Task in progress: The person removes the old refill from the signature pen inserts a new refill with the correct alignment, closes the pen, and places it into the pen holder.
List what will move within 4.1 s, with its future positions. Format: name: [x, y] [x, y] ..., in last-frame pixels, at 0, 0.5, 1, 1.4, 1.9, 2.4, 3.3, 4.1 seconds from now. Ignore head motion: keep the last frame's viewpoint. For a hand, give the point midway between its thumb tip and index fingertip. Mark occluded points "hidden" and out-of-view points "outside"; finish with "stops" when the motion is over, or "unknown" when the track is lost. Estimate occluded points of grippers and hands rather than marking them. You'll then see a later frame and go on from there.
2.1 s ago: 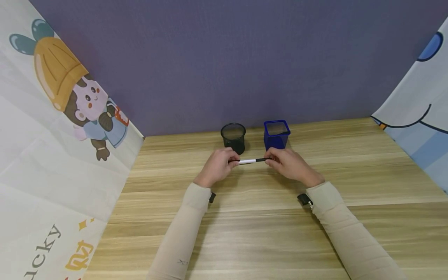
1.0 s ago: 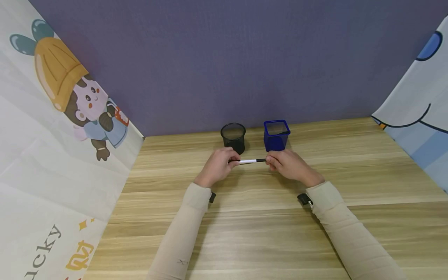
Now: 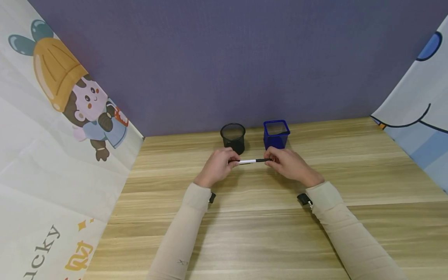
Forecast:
left hand: [242, 163] [242, 163] [243, 163] [242, 163] [243, 163] [243, 163] [240, 160] [231, 156]

